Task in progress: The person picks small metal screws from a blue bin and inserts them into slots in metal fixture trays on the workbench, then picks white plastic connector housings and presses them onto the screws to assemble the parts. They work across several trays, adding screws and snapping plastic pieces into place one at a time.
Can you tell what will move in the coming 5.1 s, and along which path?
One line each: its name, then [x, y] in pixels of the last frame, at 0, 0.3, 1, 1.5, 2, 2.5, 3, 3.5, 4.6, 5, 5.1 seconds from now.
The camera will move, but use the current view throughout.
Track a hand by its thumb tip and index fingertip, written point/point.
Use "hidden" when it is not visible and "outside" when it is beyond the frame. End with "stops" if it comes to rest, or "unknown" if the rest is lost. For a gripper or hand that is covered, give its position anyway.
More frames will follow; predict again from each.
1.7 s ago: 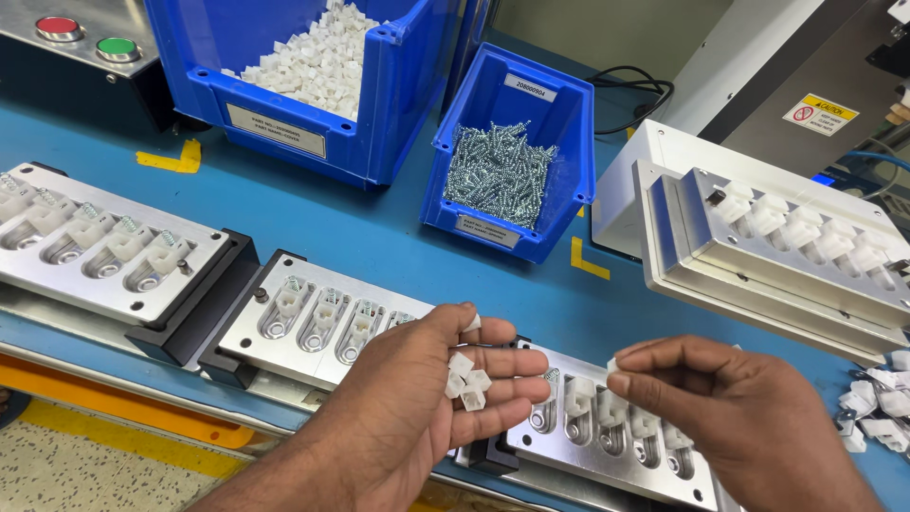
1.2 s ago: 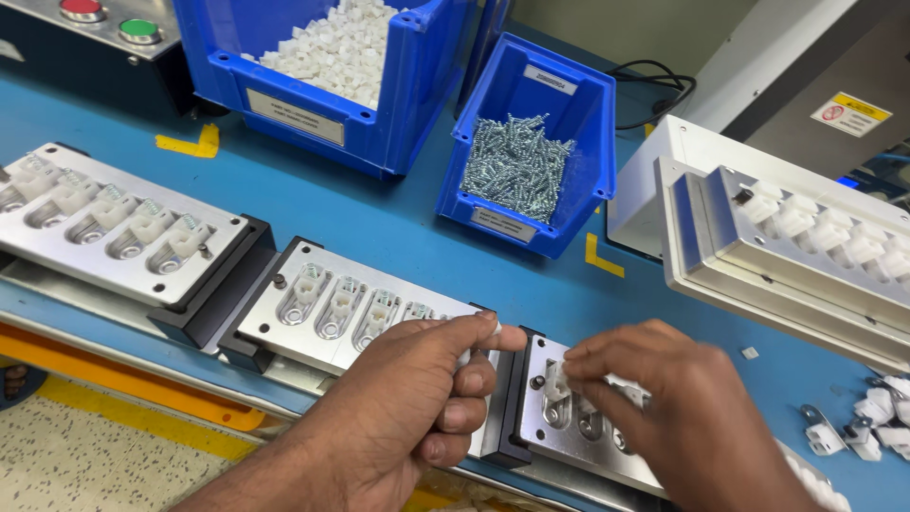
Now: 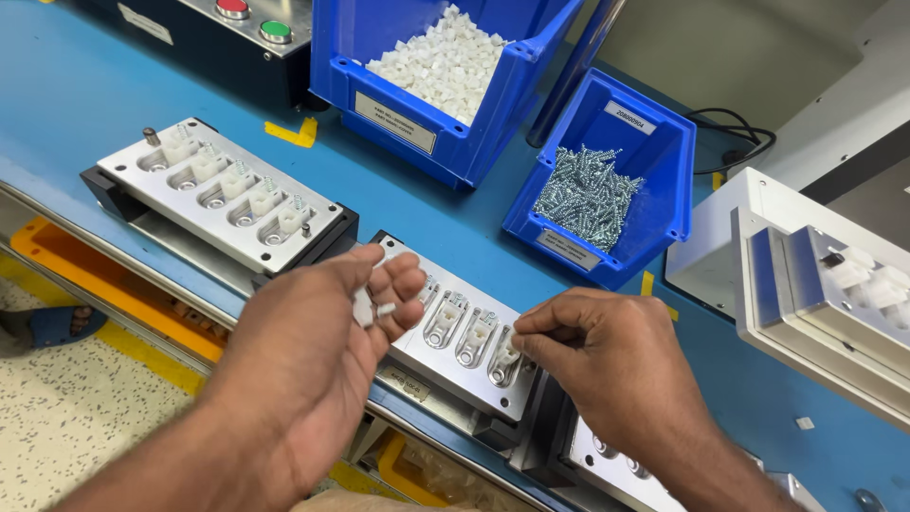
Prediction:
handful of small white plastic pieces: [368, 309] [378, 317] [383, 318] [393, 299] [413, 266] [421, 297] [408, 341] [396, 379] [342, 342] [329, 334] [332, 330]
small white plastic piece: hidden hidden hidden hidden hidden [488, 257] [501, 353] [485, 323] [482, 330] hidden hidden
left hand: [369, 251]/[384, 256] [372, 265]/[396, 266] [373, 273]/[406, 271] [387, 245]/[421, 238] [405, 211]/[437, 198] [424, 234]/[451, 235] [481, 377]/[466, 407] [425, 320]/[437, 334] [356, 265]/[378, 275] [339, 250]/[361, 261] [333, 253]/[356, 262]
right hand: [527, 343]/[524, 331] [526, 352]/[522, 335] [535, 354]/[537, 344] [540, 354]/[511, 331] [467, 289]/[469, 287] [487, 267]/[495, 256] [510, 357]/[518, 354] [513, 339]/[494, 314] [475, 301]/[475, 288] [487, 322]/[468, 304] [485, 327]/[467, 310]

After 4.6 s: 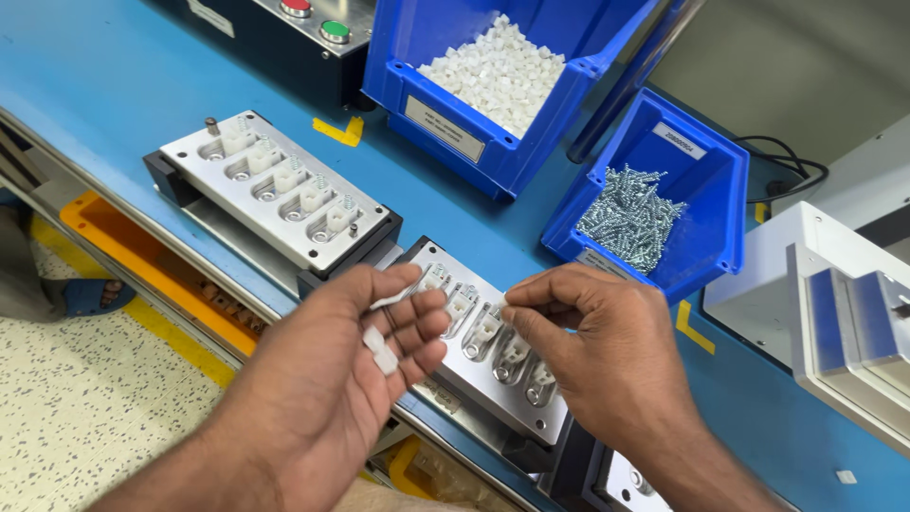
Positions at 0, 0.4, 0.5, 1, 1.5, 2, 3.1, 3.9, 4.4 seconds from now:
handful of small white plastic pieces: [380, 348] [368, 340] [371, 335] [404, 264] [421, 350] [380, 393] [402, 358] [434, 367] [438, 277]
small white plastic piece: [502, 309] [491, 321] [491, 323] [489, 326] [487, 328] [485, 331] hidden hidden hidden
small white plastic piece: hidden hidden [377, 345] [417, 277] [474, 276] [463, 296] hidden hidden hidden
left hand: [401, 272]/[419, 283] [387, 256]/[404, 269] [380, 259]/[399, 269] [374, 186]/[425, 193] [450, 280]/[480, 309] [418, 327]/[448, 357] [377, 229]/[439, 295] [423, 358]/[414, 341] [371, 298]/[386, 310]
right hand: [513, 318]/[514, 304] [524, 341]/[505, 320] [521, 346]/[503, 326] [452, 304]/[451, 274] [488, 298]/[482, 289] [480, 300]/[483, 285] [403, 372]/[396, 339] [447, 371]/[456, 359] [454, 278]/[455, 259]

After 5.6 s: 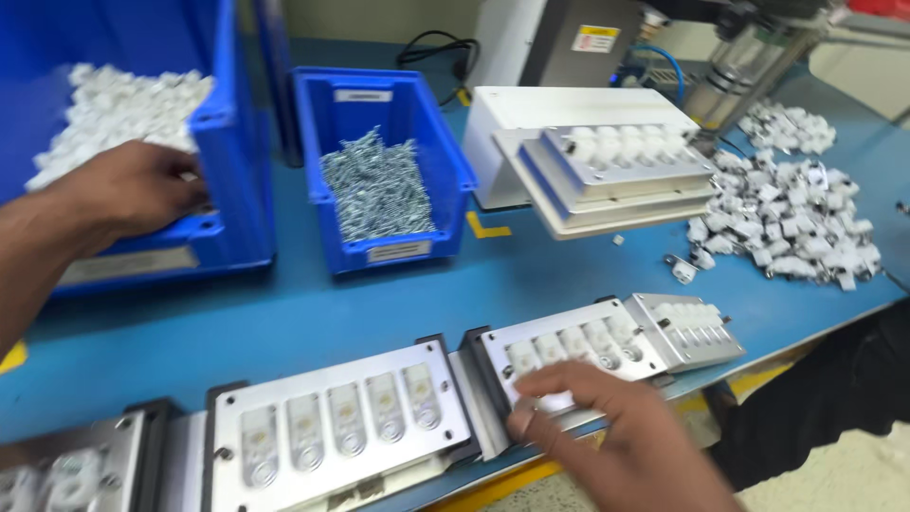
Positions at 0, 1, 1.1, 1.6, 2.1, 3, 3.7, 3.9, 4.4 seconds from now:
handful of small white plastic pieces: hidden [92, 81] [44, 88] outside outside outside outside outside outside
small white plastic piece: hidden hidden hidden outside [41, 396] [115, 428] [34, 480] [34, 480] hidden
small white plastic piece: hidden hidden hidden hidden hidden hidden outside outside [106, 422]
left hand: [215, 195]/[218, 195] [103, 18]/[106, 108] [48, 16]/[70, 102] outside outside outside/[45, 503] outside/[17, 428] outside outside/[5, 478]
right hand: [508, 425]/[508, 400] [520, 481]/[516, 448] [442, 466]/[447, 407] outside [100, 423]/[130, 366] [163, 414]/[169, 386] [104, 493]/[82, 432] outside [116, 446]/[122, 416]

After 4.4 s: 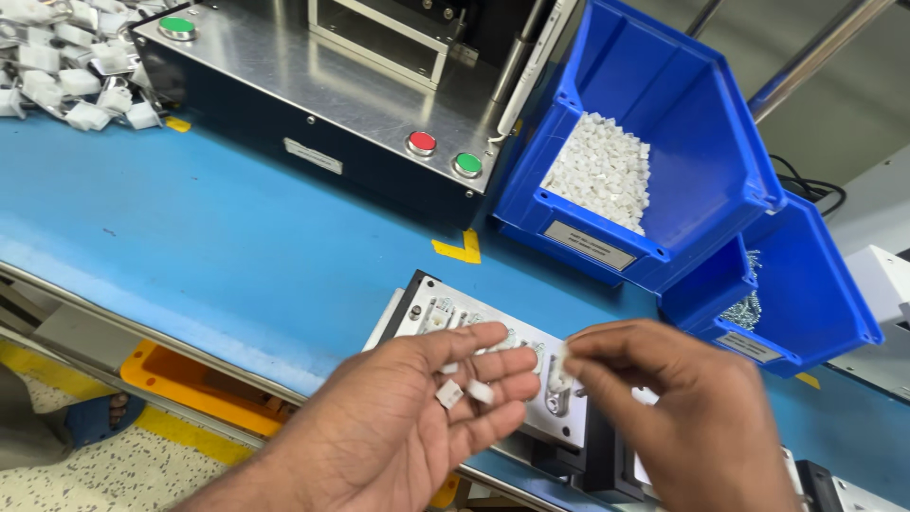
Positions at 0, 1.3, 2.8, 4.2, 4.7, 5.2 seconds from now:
handful of small white plastic pieces: [461, 390] hidden [455, 384] hidden [372, 332] [407, 324]
small white plastic piece: hidden hidden hidden [497, 304] [472, 324] hidden
left hand: [462, 343]/[493, 351] [505, 298]/[524, 286] [444, 389]/[460, 378] [454, 366]/[478, 353] [375, 280]/[399, 302] [348, 210]/[415, 277]
right hand: [568, 379]/[570, 360] [529, 357]/[532, 328] [488, 436]/[486, 401] [505, 319]/[505, 306] [496, 353]/[477, 323] [420, 349]/[418, 320]

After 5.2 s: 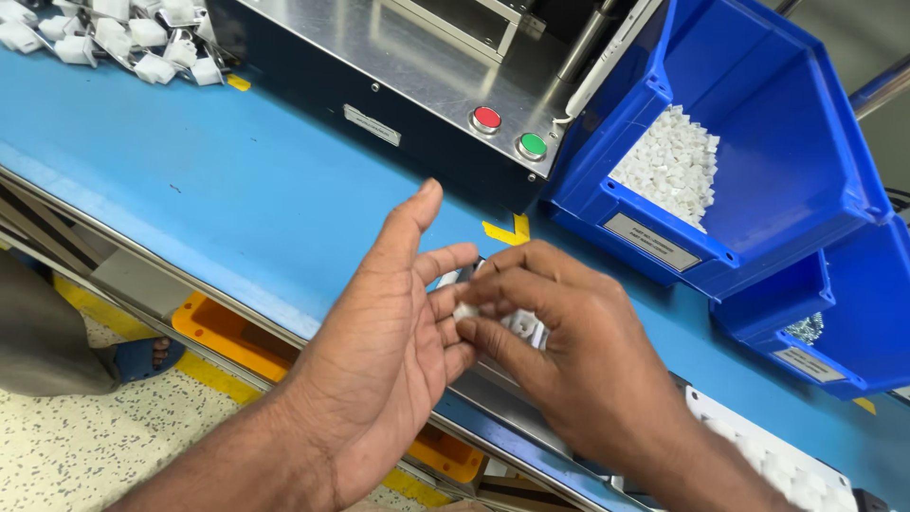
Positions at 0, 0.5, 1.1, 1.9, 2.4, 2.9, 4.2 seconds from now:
handful of small white plastic pieces: [465, 311] [499, 300] [495, 298] hidden hidden hidden hidden
left hand: [418, 190]/[469, 261] [455, 237]/[468, 296] [454, 256]/[464, 304] [485, 336]/[478, 290] [482, 330]/[501, 289] [476, 335]/[502, 294] [497, 346]/[491, 319]
right hand: [478, 338]/[476, 308] [510, 323]/[506, 306] [525, 317]/[503, 298] [617, 430]/[633, 386] [593, 384]/[605, 357] [570, 358]/[589, 376] [707, 344]/[694, 329]

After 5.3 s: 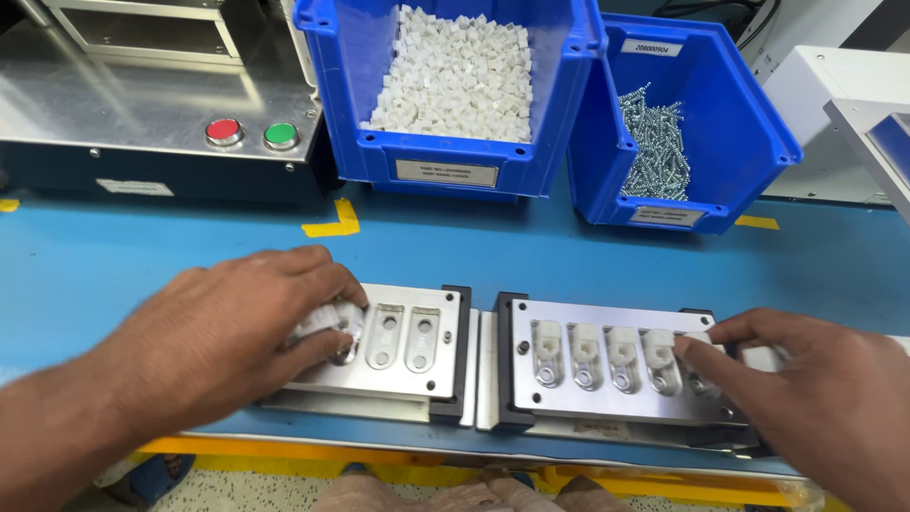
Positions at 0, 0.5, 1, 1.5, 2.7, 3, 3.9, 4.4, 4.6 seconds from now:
bunch of white connectors with metal tabs: [327, 324] [399, 203] [510, 320] [493, 236] [512, 249] [525, 266] outside hidden hidden
bunch of white connectors with metal tabs: [758, 357] [772, 362] [879, 297] [708, 343] outside [751, 315] [583, 249] hidden hidden
left hand: [353, 347]/[354, 307] [359, 161]/[404, 180] [539, 355]/[536, 302] [516, 180]/[520, 200] [549, 193]/[570, 203] [511, 202]/[541, 202] outside outside outside
right hand: [688, 353]/[723, 354] [701, 351]/[723, 352] [868, 266]/[804, 259] [672, 359]/[700, 371] outside/[884, 205] [697, 309]/[691, 287] [520, 318]/[494, 263] outside outside

